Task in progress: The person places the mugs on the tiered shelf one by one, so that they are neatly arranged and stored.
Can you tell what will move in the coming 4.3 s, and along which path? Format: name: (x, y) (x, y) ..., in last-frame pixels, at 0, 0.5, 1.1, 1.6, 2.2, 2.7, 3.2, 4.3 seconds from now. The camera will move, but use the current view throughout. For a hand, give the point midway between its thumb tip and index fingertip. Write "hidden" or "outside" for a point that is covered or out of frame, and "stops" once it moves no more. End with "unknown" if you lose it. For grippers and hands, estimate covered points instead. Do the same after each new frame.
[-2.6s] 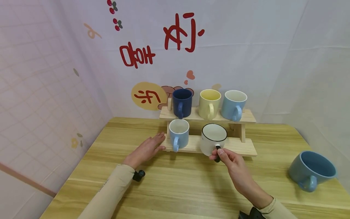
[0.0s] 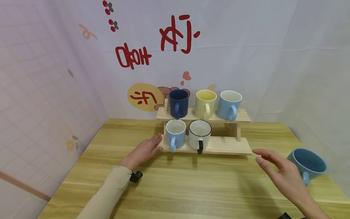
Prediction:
large teal-blue mug: (307, 164) (307, 164) (307, 164) (307, 164) (304, 166) (302, 165) (292, 152) (240, 141)
right hand: (257, 156) (288, 161) (314, 168) (334, 182) (301, 181) (299, 177) (297, 170) (247, 159)

